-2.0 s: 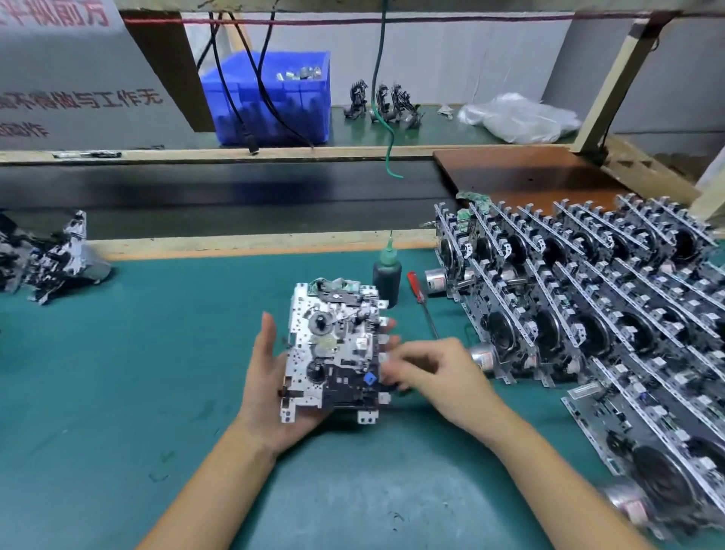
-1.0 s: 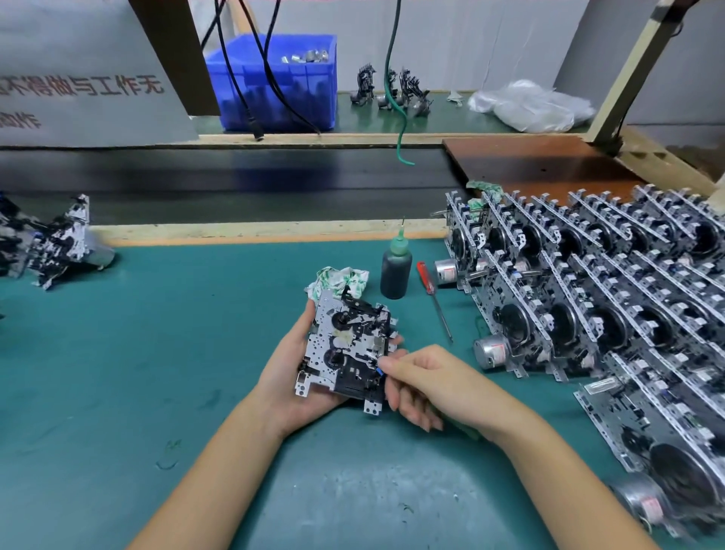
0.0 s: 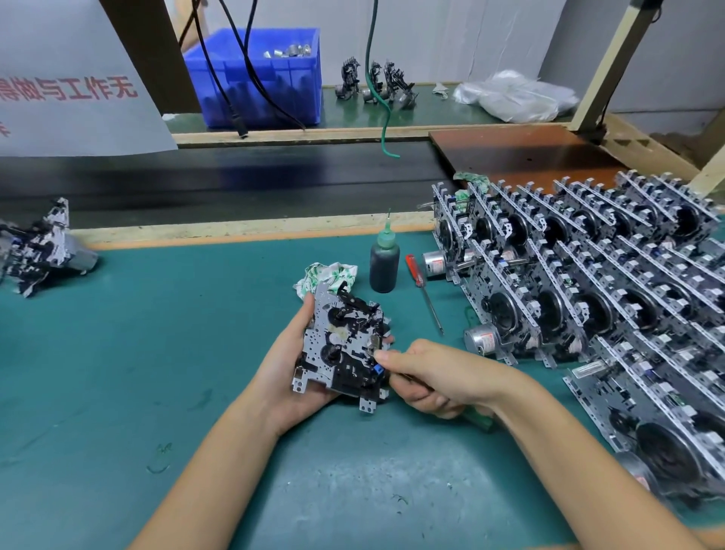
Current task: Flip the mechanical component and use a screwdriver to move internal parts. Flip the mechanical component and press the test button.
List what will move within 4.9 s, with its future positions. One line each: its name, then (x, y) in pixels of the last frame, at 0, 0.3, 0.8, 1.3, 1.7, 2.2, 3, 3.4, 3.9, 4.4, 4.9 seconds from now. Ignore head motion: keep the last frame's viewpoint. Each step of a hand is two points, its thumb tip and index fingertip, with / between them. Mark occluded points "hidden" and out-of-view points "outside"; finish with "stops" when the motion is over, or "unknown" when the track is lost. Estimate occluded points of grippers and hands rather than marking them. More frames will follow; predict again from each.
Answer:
metal cassette mechanism: (342, 347) (343, 348) (339, 341) (360, 401) (388, 384) (395, 382) (396, 393) (394, 395) (396, 399) (388, 409) (376, 406)
green-handled screwdriver: (434, 395) (438, 398) (453, 366) (457, 378) stops
left hand: (317, 293)/(372, 315) (312, 294)/(371, 316) (270, 283)/(371, 312) (309, 294)/(358, 376) (384, 457)/(319, 429) (394, 460)/(331, 432) (388, 433)/(319, 444) (400, 439)/(318, 451) (402, 473)/(331, 456) (359, 409)/(306, 445) (323, 371)/(279, 420)
right hand: (371, 351)/(420, 386) (371, 352)/(422, 390) (417, 322)/(412, 337) (407, 438)/(429, 390) (421, 418)/(454, 406) (422, 423)/(460, 409) (422, 442)/(462, 416) (419, 443)/(463, 420) (421, 441)/(464, 416) (448, 389)/(465, 435) (421, 368)/(465, 429)

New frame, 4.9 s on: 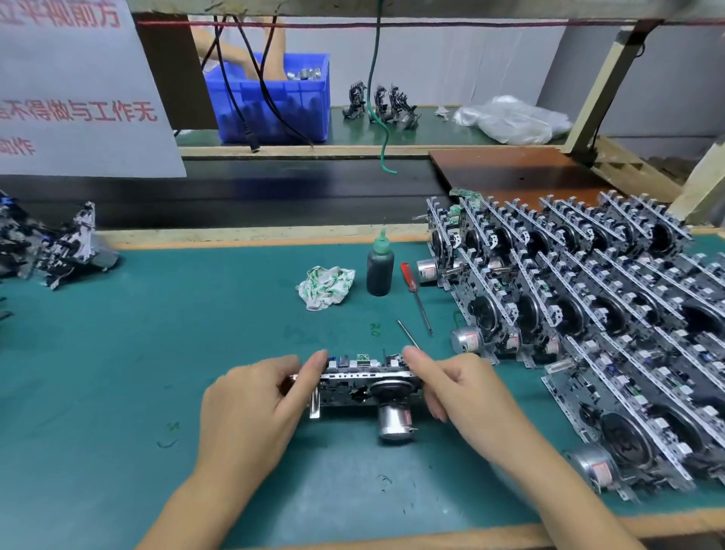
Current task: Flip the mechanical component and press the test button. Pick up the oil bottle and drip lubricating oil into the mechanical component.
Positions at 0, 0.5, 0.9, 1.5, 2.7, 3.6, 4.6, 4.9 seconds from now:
metal cassette mechanism: (365, 388) (376, 366) (385, 370) (384, 372) (385, 371) (383, 369) (349, 351) (348, 348)
dark oil bottle with green nozzle: (379, 268) (379, 268) (379, 268) (379, 268) (379, 268) (379, 268) (381, 268) (412, 274)
left hand: (319, 354)/(279, 399) (391, 348)/(391, 335) (383, 342)/(398, 343) (382, 351)/(399, 348) (381, 347)/(383, 346) (380, 347)/(383, 349) (366, 385)/(339, 310) (365, 380)/(336, 310)
right hand: (404, 354)/(445, 414) (392, 382)/(414, 330) (387, 376)/(391, 339) (385, 380)/(392, 347) (386, 380)/(391, 347) (404, 388)/(420, 370) (366, 273)/(379, 257) (403, 269)/(414, 253)

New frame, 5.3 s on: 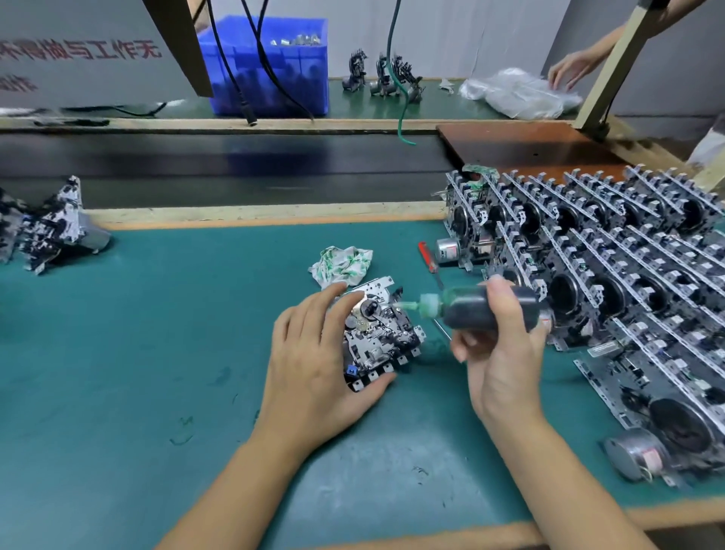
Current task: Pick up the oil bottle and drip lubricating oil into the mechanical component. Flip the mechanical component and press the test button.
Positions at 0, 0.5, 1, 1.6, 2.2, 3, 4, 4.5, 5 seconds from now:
metal cassette mechanism: (375, 335) (369, 329) (371, 331) (372, 330) (372, 332) (368, 329) (388, 343) (390, 346) (395, 354)
dark oil bottle with green nozzle: (478, 307) (473, 319) (468, 322) (482, 314) (422, 262) (403, 259) stops
left hand: (395, 367)/(358, 293) (390, 359)/(350, 287) (392, 361)/(354, 289) (394, 360)/(354, 290) (390, 366)/(355, 286) (391, 365)/(359, 284) (383, 398)/(318, 395) (393, 397)/(328, 399) (405, 428)/(339, 402)
right hand: (480, 279)/(482, 287) (471, 287)/(480, 314) (458, 286)/(471, 316) (484, 282)/(487, 302) (402, 274)/(415, 251) (397, 337)/(403, 317) (422, 385)/(437, 363) (419, 380)/(447, 367) (414, 391)/(455, 378)

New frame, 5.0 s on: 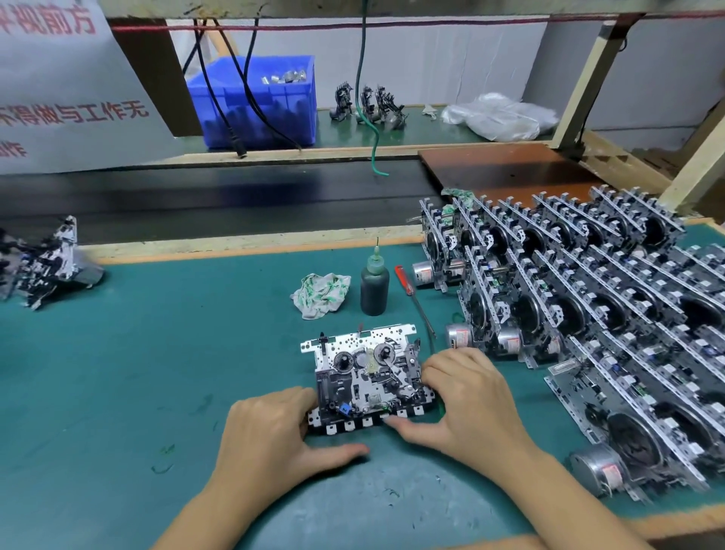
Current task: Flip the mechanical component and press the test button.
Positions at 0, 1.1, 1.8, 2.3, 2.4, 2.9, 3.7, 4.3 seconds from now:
metal cassette mechanism: (366, 378) (364, 384) (359, 391) (367, 392) (367, 392) (369, 391) (354, 394) (348, 401)
left hand: (373, 450)/(309, 426) (361, 421)/(303, 434) (304, 353)/(265, 405) (384, 374)/(386, 367) (382, 374)/(386, 358) (390, 378)/(392, 358) (430, 434)/(376, 452) (316, 407)/(319, 385)
right hand: (385, 413)/(428, 398) (390, 411)/(431, 407) (395, 346)/(416, 421) (370, 404)/(373, 365) (370, 404)/(374, 368) (369, 408)/(373, 373) (391, 364)/(407, 354) (383, 396)/(413, 432)

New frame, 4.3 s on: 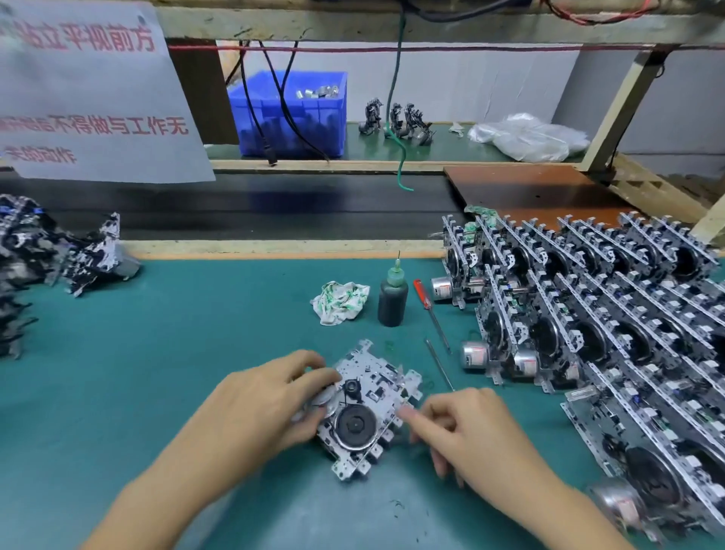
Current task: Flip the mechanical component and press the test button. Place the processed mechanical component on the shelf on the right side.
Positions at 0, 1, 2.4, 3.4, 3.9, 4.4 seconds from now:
metal cassette mechanism: (360, 408) (370, 399) (307, 390) (322, 392) (464, 400) (544, 426)
green-handled screwdriver: (449, 383) (458, 391) (373, 380) stops
left hand: (330, 411)/(333, 390) (353, 458)/(350, 352) (290, 369)/(270, 364) (307, 391)/(307, 358) (459, 467)/(448, 413) outside/(529, 497)
right hand: (396, 406)/(422, 445) (433, 381)/(443, 402) (381, 356)/(361, 346) (359, 392)/(390, 437) (488, 383)/(508, 422) (546, 402)/(594, 437)

